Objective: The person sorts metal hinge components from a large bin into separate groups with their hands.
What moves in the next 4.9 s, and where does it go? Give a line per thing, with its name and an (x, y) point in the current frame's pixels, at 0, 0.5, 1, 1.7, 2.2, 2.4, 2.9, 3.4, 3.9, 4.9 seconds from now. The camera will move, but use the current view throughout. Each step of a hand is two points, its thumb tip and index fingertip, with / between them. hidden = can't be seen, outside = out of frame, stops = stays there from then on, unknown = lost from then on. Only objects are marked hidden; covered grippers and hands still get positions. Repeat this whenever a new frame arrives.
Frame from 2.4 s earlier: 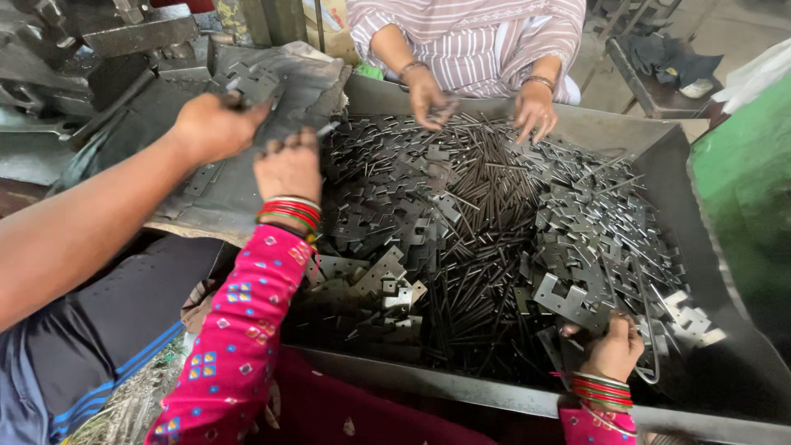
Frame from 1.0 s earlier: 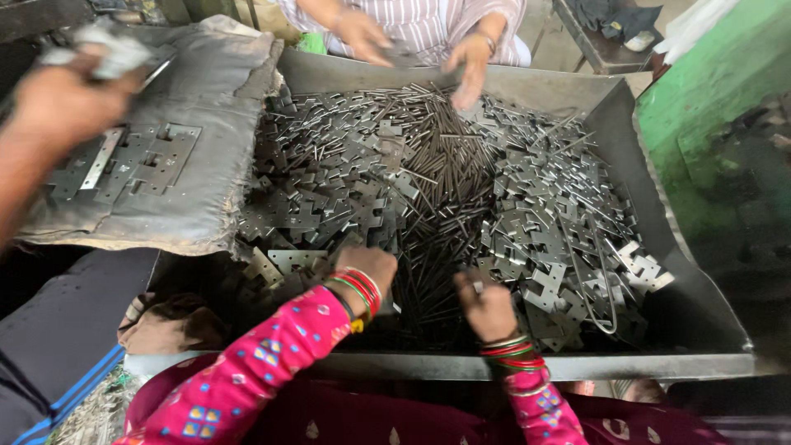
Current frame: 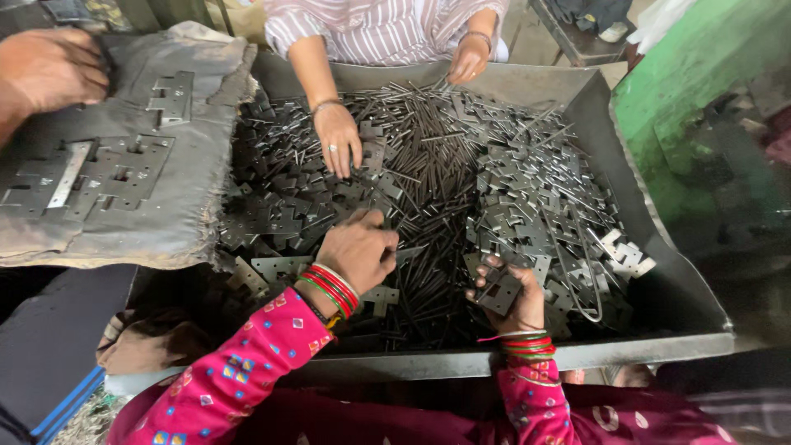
notched steel hinge leaf: (497, 289) (481, 297) (450, 267) (219, 112) hidden hidden hidden hidden hidden hidden
notched steel hinge leaf: hidden (383, 200) (430, 265) (214, 112) hidden hidden hidden hidden hidden hidden
notched steel hinge leaf: hidden hidden hidden hidden (526, 242) (518, 252) (526, 279) (413, 287) (478, 305) (155, 145)
notched steel hinge leaf: hidden hidden hidden hidden hidden hidden hidden (383, 246) (397, 214) (138, 149)
left hand: (394, 256)/(388, 247) (375, 202)/(378, 186) (423, 271)/(424, 256) (203, 140)/(203, 132) (28, 135)/(4, 133) (234, 138)/(209, 134) (380, 282)/(378, 277) (374, 246)/(370, 243) (391, 214)/(396, 213) (166, 153)/(148, 142)
right hand: (509, 268)/(490, 262) (487, 267)/(469, 258) (461, 277)/(464, 264) (521, 262)/(533, 264) (521, 263)/(529, 259) (533, 261)/(535, 258) (513, 267)/(502, 258) (415, 299)/(426, 292) (484, 276)/(470, 267) (518, 310)/(550, 289)

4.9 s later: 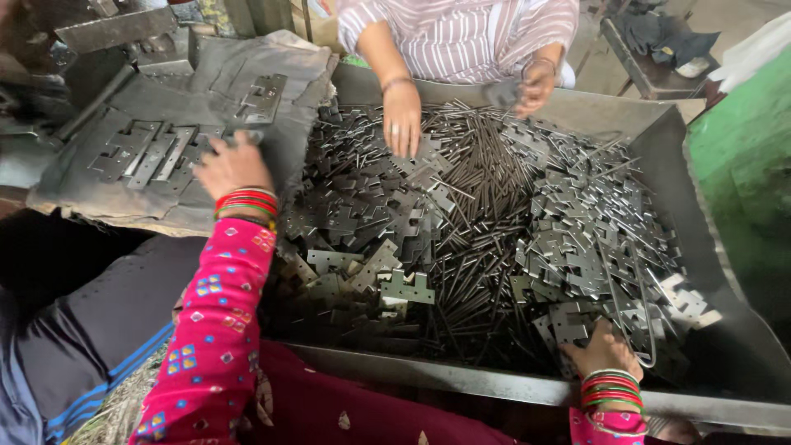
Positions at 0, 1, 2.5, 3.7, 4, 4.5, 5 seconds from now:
notched steel hinge leaf: (575, 321) (569, 308) (369, 142) hidden hidden hidden hidden
notched steel hinge leaf: hidden hidden hidden (559, 318) (501, 327) stops
left hand: (251, 145)/(238, 133) (427, 278)/(422, 275) (347, 188)/(345, 169) (421, 280)/(419, 281) (433, 262)/(426, 255) (425, 324)/(424, 323) (418, 323)/(424, 309)
right hand: (561, 344)/(600, 328) (554, 316)/(549, 305) (513, 340)/(532, 325) (540, 318)/(534, 311) (494, 346)/(506, 330) stops

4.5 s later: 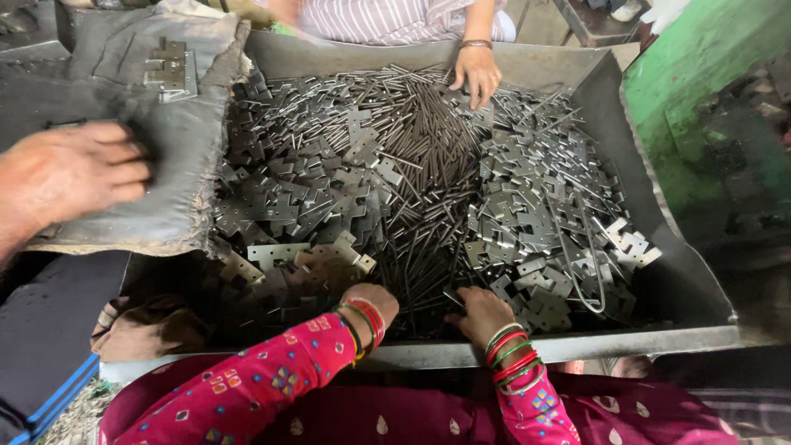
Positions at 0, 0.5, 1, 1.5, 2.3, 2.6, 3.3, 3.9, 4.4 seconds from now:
notched steel hinge leaf: (452, 298) (452, 295) (453, 295) (528, 296) (444, 267) (461, 258) (439, 268) (341, 162) hidden
notched steel hinge leaf: hidden hidden (388, 247) (384, 196) (394, 208) (397, 219) (433, 270) (325, 160) hidden
left hand: (381, 307)/(380, 305) (371, 307)/(376, 292) (383, 239)/(383, 226) (378, 201)/(375, 203) (384, 215)/(389, 205) (386, 208)/(394, 203) (437, 292)/(425, 263) (317, 166)/(327, 156) (197, 134)/(193, 116)
right hand: (450, 318)/(459, 296) (451, 318)/(459, 297) (451, 308)/(456, 291) (543, 268)/(534, 270) (445, 287)/(457, 269) (466, 272)/(467, 253) (458, 261)/(445, 255) (459, 264)/(472, 252) (508, 248)/(511, 247)

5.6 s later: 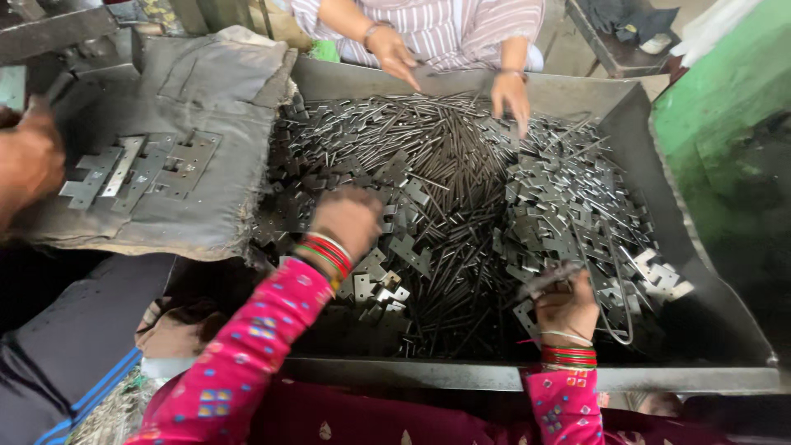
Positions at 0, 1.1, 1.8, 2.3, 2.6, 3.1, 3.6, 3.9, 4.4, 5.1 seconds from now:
notched steel hinge leaf: (546, 287) (510, 299) (275, 122) hidden hidden hidden hidden hidden hidden hidden
notched steel hinge leaf: hidden (435, 217) (271, 122) hidden hidden hidden hidden hidden hidden hidden
notched steel hinge leaf: hidden hidden (526, 234) (524, 252) (542, 244) (546, 269) (475, 316) (472, 313) (557, 316) (467, 267)
notched steel hinge leaf: hidden hidden hidden hidden hidden hidden hidden hidden (454, 245) (458, 265)
left hand: (373, 225)/(367, 212) (426, 214)/(434, 213) (262, 156)/(259, 144) (368, 205)/(361, 197) (408, 279)/(405, 275) (422, 307)/(423, 300) (434, 260)/(423, 251) (427, 283)/(428, 275) (444, 257)/(437, 244) (455, 265)/(456, 246)
right hand: (591, 271)/(568, 266) (520, 273)/(504, 266) (509, 255)/(535, 251) (514, 258)/(518, 248) (575, 275)/(568, 249) (544, 265)/(528, 252) (475, 328)/(478, 304) (478, 326)/(468, 303) (575, 285)/(558, 285) (511, 275)/(532, 263)

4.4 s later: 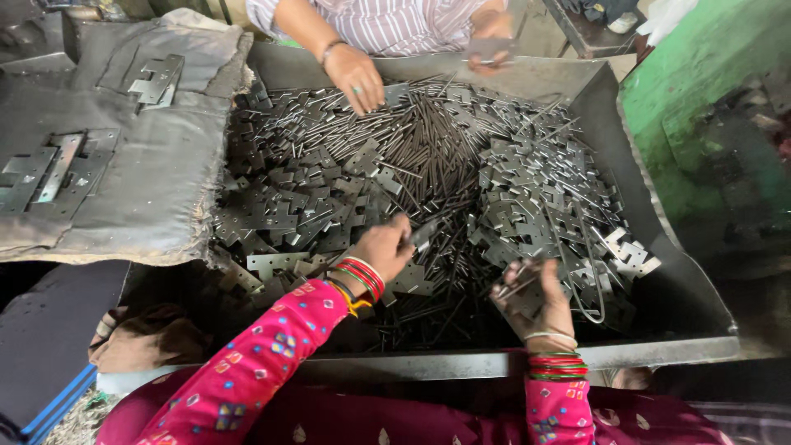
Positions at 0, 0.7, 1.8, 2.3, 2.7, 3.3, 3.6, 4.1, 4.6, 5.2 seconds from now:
notched steel hinge leaf: (525, 297) (435, 255) hidden hidden hidden hidden hidden hidden hidden hidden
notched steel hinge leaf: (421, 235) (426, 254) hidden hidden hidden hidden hidden hidden hidden hidden
notched steel hinge leaf: hidden hidden (486, 274) (450, 296) (449, 300) (451, 286) (413, 221) (125, 139) hidden hidden
notched steel hinge leaf: hidden hidden hidden hidden hidden hidden hidden (506, 296) (511, 272) (463, 285)
left hand: (412, 247)/(405, 235) (423, 254)/(424, 235) (357, 217)/(355, 206) (397, 265)/(396, 259) (407, 253)/(402, 246) (453, 299)/(440, 273) (391, 251)/(391, 229) (141, 143)/(133, 136) (403, 271)/(402, 267) (419, 258)/(412, 257)
right hand: (541, 265)/(524, 267) (481, 260)/(501, 246) (518, 258)/(511, 255) (438, 308)/(440, 292) (435, 307)/(441, 294) (472, 270)/(450, 276) (466, 295)/(481, 279) (500, 309)/(517, 296) (553, 276)/(529, 266) (460, 290)/(472, 289)

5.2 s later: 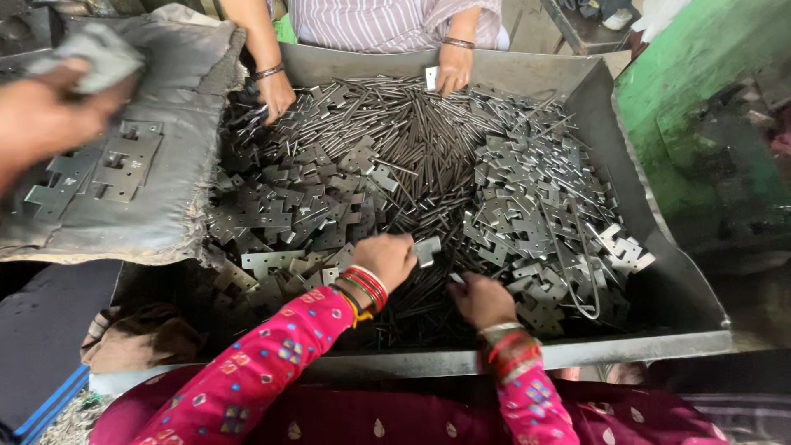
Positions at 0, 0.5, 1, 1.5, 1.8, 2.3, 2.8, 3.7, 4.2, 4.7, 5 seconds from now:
notched steel hinge leaf: (457, 281) (549, 277) (456, 284) (235, 110) (133, 131) hidden hidden hidden hidden hidden hidden
notched steel hinge leaf: (425, 251) (416, 223) (451, 284) (231, 111) (117, 132) hidden hidden hidden hidden hidden hidden
notched steel hinge leaf: hidden hidden hidden hidden hidden (554, 273) (449, 287) (469, 302) (386, 194) (379, 211) (404, 244)
notched steel hinge leaf: hidden hidden hidden hidden hidden hidden hidden (408, 254) (381, 194) (373, 209) (399, 245)
left hand: (413, 254)/(407, 253) (408, 211)/(415, 218) (454, 304)/(446, 272) (223, 143)/(221, 131) (148, 132)/(128, 115) (372, 263)/(368, 261) (382, 289)/(380, 281) (417, 234)/(417, 236) (369, 226)/(370, 201) (366, 234)/(370, 224) (386, 255)/(394, 243)
right hand: (455, 285)/(467, 284) (521, 269)/(518, 267) (467, 275)/(450, 273) (510, 292)/(533, 281) (509, 308)/(529, 292) (606, 267)/(569, 260) (432, 300)/(439, 284) (482, 274)/(459, 265) (499, 272)/(526, 258) (510, 272)/(542, 251) (508, 266)/(535, 254)

